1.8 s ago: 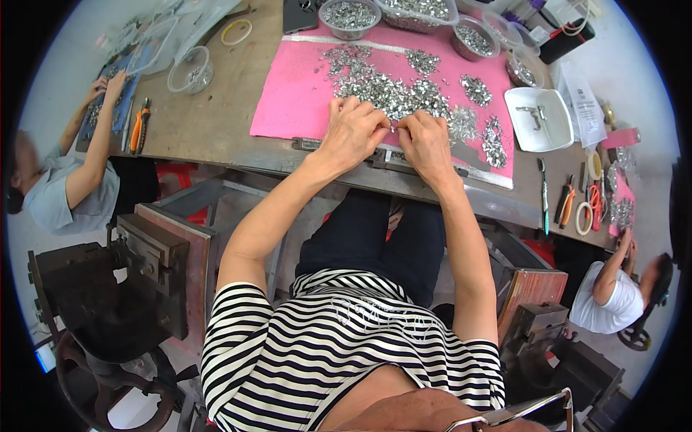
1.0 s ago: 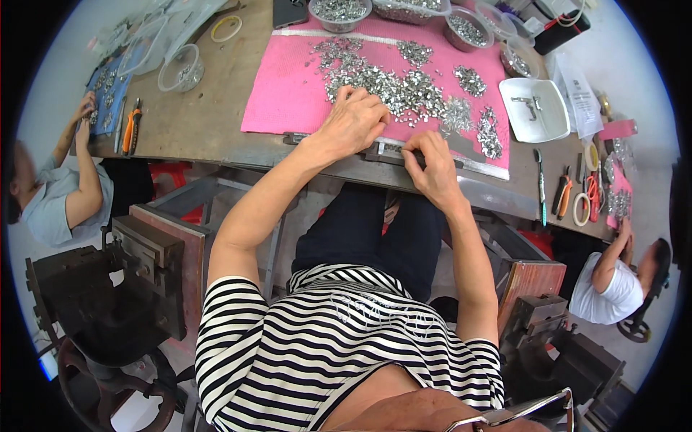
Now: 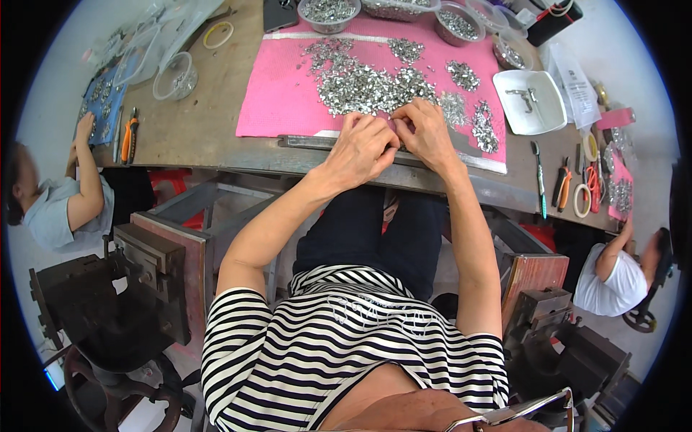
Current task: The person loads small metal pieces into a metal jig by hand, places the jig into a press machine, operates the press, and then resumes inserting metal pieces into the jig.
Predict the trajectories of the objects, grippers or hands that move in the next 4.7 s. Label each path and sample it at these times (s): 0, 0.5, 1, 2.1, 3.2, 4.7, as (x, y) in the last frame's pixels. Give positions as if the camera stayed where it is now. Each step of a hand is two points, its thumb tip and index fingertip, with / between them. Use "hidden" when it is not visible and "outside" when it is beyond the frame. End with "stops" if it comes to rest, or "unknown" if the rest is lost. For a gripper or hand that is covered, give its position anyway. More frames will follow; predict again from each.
left hand: (391, 150)/(391, 147) (369, 121)/(371, 116) (374, 122)/(371, 119) (371, 122)/(369, 118) (369, 120)/(369, 114) (357, 126)/(357, 123)
right hand: (398, 122)/(398, 119) (399, 122)/(399, 119) (408, 153)/(407, 148) (410, 138)/(413, 135) (381, 113)/(384, 111) (383, 120)/(379, 116)

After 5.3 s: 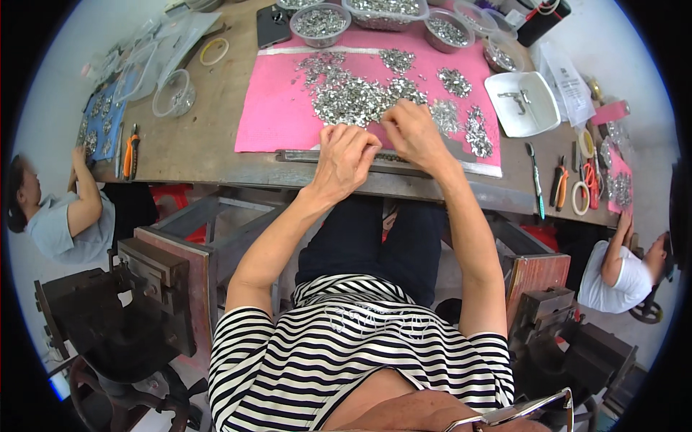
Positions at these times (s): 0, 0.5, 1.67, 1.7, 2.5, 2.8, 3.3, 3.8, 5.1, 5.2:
left hand: (374, 147)/(374, 144) (398, 162)/(397, 157) (404, 161)/(402, 156) (405, 161)/(403, 157) (385, 152)/(391, 132) (381, 157)/(382, 149) (392, 163)/(393, 152) (394, 162)/(394, 153) (376, 133)/(376, 129) (377, 134)/(376, 130)
right hand: (387, 124)/(389, 123) (412, 164)/(414, 158) (431, 156)/(433, 152) (431, 156)/(433, 152) (435, 154)/(435, 147) (416, 161)/(415, 153) (412, 165)/(412, 158) (414, 164)/(416, 159) (414, 140)/(416, 135) (412, 140)/(414, 134)

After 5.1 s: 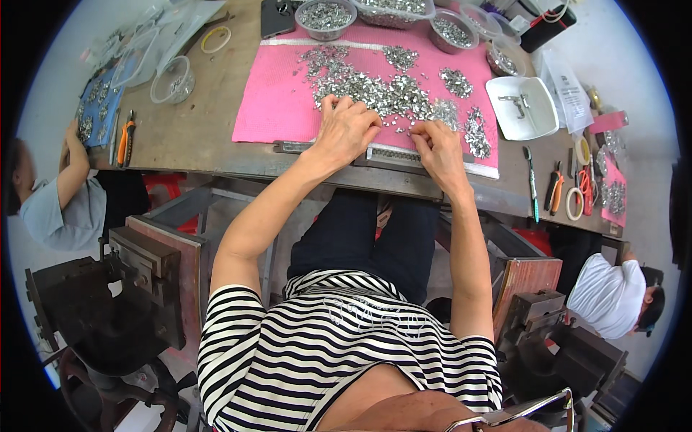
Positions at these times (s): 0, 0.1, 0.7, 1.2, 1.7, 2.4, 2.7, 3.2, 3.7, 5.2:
left hand: (375, 128)/(375, 124) (376, 129)/(375, 125) (372, 154)/(373, 149) (376, 146)/(375, 140) (381, 150)/(377, 143) (379, 151)/(377, 146) (384, 132)/(383, 126) (380, 129)/(378, 125) (375, 131)/(371, 130) (390, 159)/(390, 151)
right hand: (413, 137)/(415, 132) (410, 137)/(413, 131) (409, 135)/(414, 135) (391, 148)/(394, 146) (406, 132)/(406, 125) (394, 153)/(393, 147) (410, 131)/(411, 126) (401, 144)/(403, 141) (418, 135)/(419, 131) (404, 133)/(407, 131)

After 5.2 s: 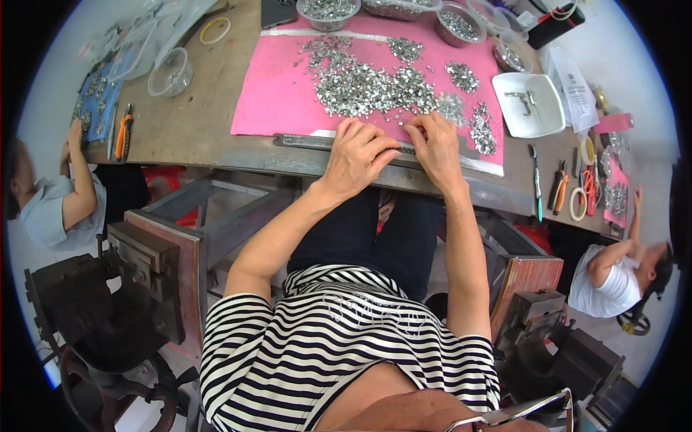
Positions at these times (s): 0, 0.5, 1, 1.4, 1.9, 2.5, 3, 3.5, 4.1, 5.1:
left hand: (393, 154)/(393, 145) (398, 151)/(396, 141) (398, 123)/(399, 118) (400, 151)/(397, 146) (394, 115)/(393, 111) (394, 120)/(390, 118) (398, 120)/(398, 117) (404, 152)/(404, 146) (392, 131)/(403, 109) (394, 129)/(394, 124)
right hand: (408, 127)/(411, 125) (418, 132)/(421, 129) (415, 131)/(418, 128) (415, 148)/(418, 146) (409, 126)/(415, 125) (420, 150)/(422, 149) (415, 117)/(421, 116) (420, 154)/(424, 149) (416, 114)/(415, 107) (427, 135)/(430, 135)

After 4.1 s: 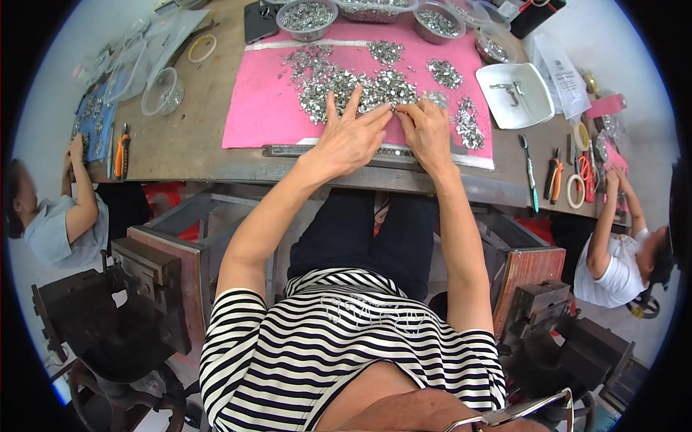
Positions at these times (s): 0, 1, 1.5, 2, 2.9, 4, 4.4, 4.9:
long hinged metal jig: (356, 154) (356, 154) (356, 154) (356, 154) (356, 154) (342, 153) (406, 162) (384, 165)
left hand: (378, 133)/(387, 112) (380, 131)/(379, 127) (397, 158)/(396, 149) (397, 158)/(397, 147) (408, 152)/(407, 139) (293, 160)/(288, 142) (391, 175)/(401, 154) (386, 172)/(394, 157)
right hand: (401, 115)/(400, 108) (413, 135)/(417, 135) (414, 140)/(415, 137) (412, 118)/(415, 116) (419, 150)/(422, 145) (373, 149)/(389, 133) (435, 153)/(446, 142) (426, 182)/(427, 175)

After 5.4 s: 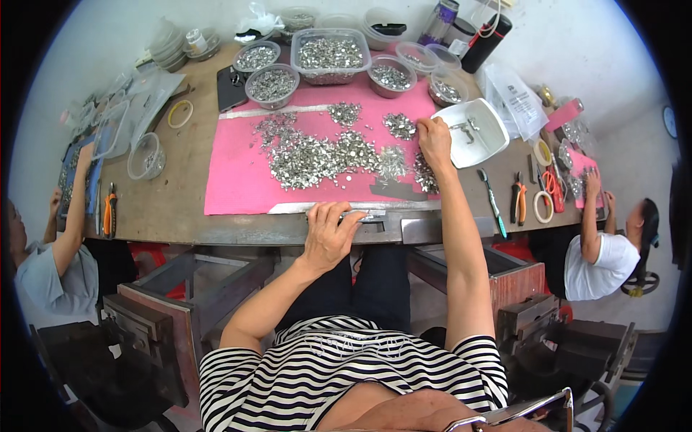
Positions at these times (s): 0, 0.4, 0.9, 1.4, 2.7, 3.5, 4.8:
left hand: (355, 225)/(361, 213) (357, 225)/(359, 205) (358, 224)/(360, 201) (358, 223)/(362, 199) (345, 114)/(345, 108) (364, 188)/(362, 184) (348, 193)/(348, 190)
right hand: (420, 124)/(420, 120) (410, 157)/(410, 156) (381, 213)/(381, 210) (381, 216)/(381, 210) (361, 117)/(363, 116) (388, 190)/(388, 185) (376, 210)/(378, 209)

